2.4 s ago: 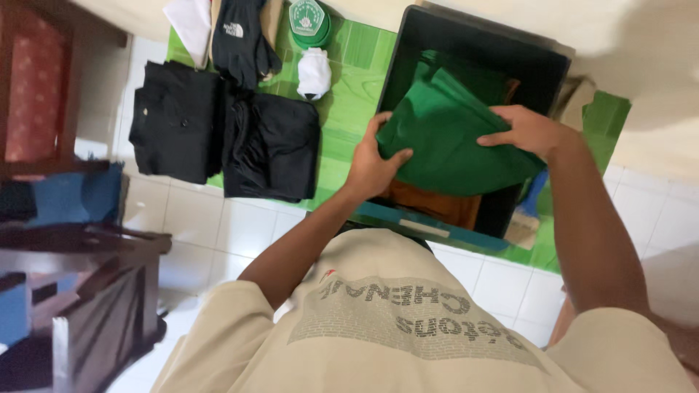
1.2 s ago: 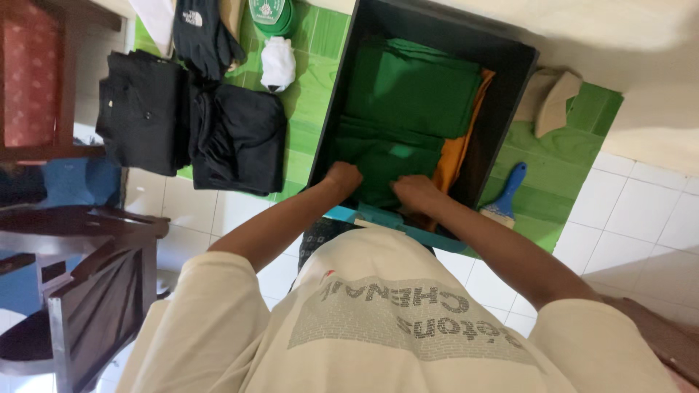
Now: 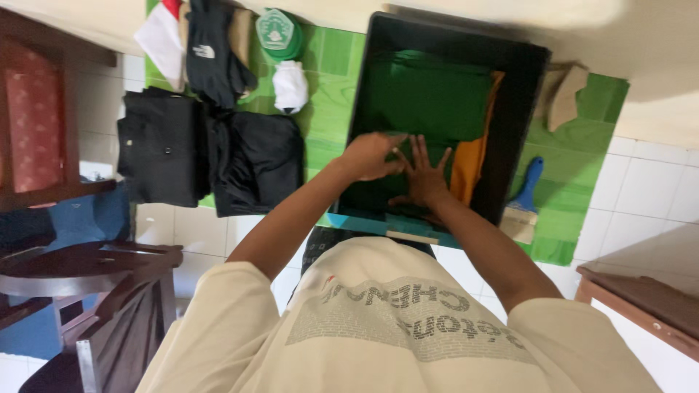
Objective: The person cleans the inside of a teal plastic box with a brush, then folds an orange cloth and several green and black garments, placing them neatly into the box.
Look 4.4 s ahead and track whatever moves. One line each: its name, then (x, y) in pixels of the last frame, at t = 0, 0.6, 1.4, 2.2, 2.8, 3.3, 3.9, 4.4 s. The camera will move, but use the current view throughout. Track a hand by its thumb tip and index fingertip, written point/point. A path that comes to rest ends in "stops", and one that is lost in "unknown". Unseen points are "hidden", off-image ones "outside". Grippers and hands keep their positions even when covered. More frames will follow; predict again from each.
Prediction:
folded black trousers: (258, 162) (261, 161) (255, 161) (426, 139) (422, 143) (410, 168) (412, 156) (417, 156)
left hand: (398, 171)/(403, 136) (242, 177)/(203, 172) (233, 168)/(223, 158) (400, 175)/(386, 140) (444, 208)/(409, 201) (408, 199)/(396, 175) (408, 207)/(377, 177) (410, 194)/(386, 178)
right hand: (391, 206)/(398, 149) (388, 204)/(399, 145) (392, 201)/(398, 141) (482, 149)/(458, 121) (440, 138)/(424, 108) (405, 158)/(396, 110) (376, 174)/(364, 148) (381, 170)/(364, 146)

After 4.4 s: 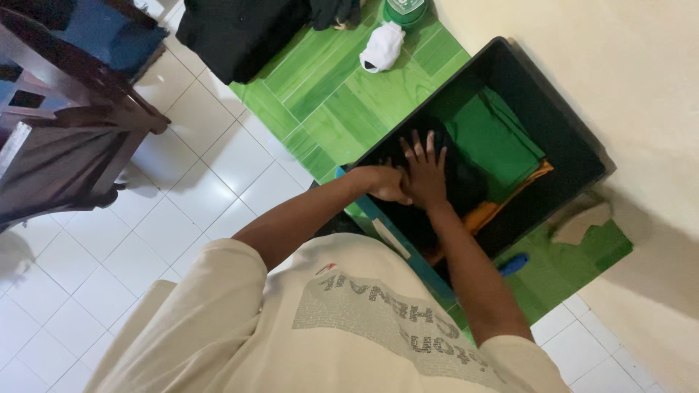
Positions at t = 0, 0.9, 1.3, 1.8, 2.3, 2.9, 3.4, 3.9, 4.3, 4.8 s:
folded black trousers: (437, 180) (419, 194) stops
folded black shirt: (240, 31) (245, 14) (236, 7) outside (477, 157) (496, 145) (486, 132) (482, 132) (489, 138) (489, 138)
left hand: (410, 205)/(398, 180) (229, 54)/(233, 69) (221, 35)/(222, 37) (198, 22)/outside (423, 138)/(444, 98) (461, 135)/(489, 93) (471, 146)/(493, 104) (471, 144)/(489, 104) (369, 55)/(368, 42) (238, 50)/(221, 63)
right hand: (401, 169)/(403, 139) (286, 108)/(291, 108) (288, 99)/(291, 101) (329, 73)/(287, 70) (501, 200)/(517, 186) (502, 159)/(547, 154) (473, 143)/(504, 129) (473, 143)/(503, 127) (376, 142)/(402, 116) (284, 123)/(297, 105)

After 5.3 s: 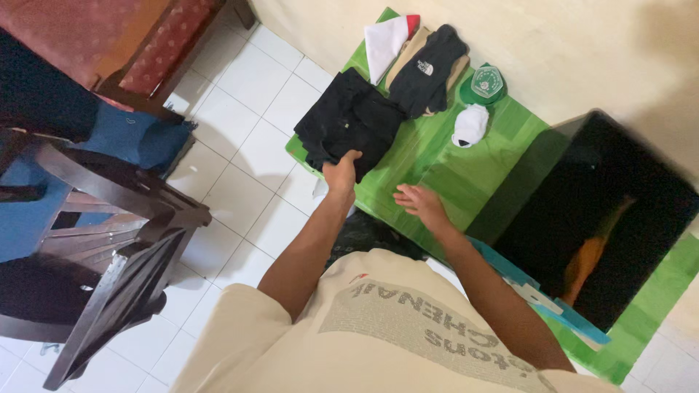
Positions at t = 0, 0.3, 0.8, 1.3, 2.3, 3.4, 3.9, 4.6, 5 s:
folded black buttoned garment: (349, 126) (355, 192) (398, 171) (504, 225) (591, 188) (575, 183) (590, 180) stops
folded black garment with white tag: hidden (340, 119) (340, 119) (340, 119) (340, 119) (340, 119) (340, 119) (352, 125) (572, 220)
left hand: (357, 153)/(342, 152) (352, 213)/(352, 209) (361, 208)/(370, 202) (468, 223)/(466, 200) (557, 167)/(588, 128) (570, 187)/(578, 155) (396, 136)/(378, 125) (367, 129)/(360, 119) (549, 223)/(541, 205)
right hand: (406, 187)/(399, 188) (378, 178)/(366, 182) (417, 184)/(422, 163) (564, 281)/(553, 247) (617, 203)/(620, 197) (573, 187)/(593, 168) (575, 187)/(592, 178) (502, 185)/(502, 175) (601, 253)/(607, 232)

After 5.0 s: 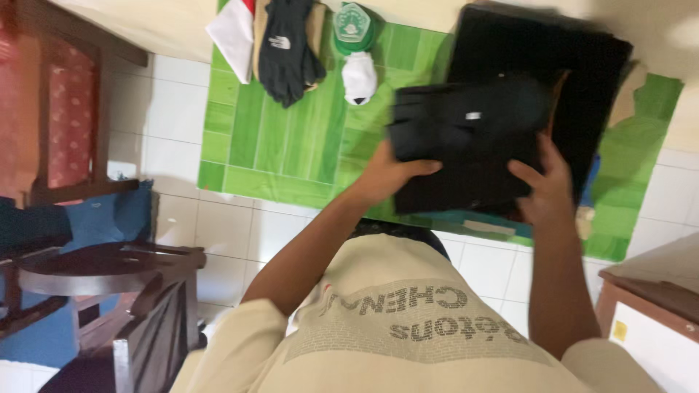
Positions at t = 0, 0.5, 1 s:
black gloves with tan cloth: (288, 48) (289, 41) (295, 117)
left hand: (433, 168)/(428, 146) (291, 46)/(256, 36) (289, 114)/(285, 106)
right hand: (510, 169)/(519, 138) (475, 120)/(494, 97) (289, 108)/(309, 81)

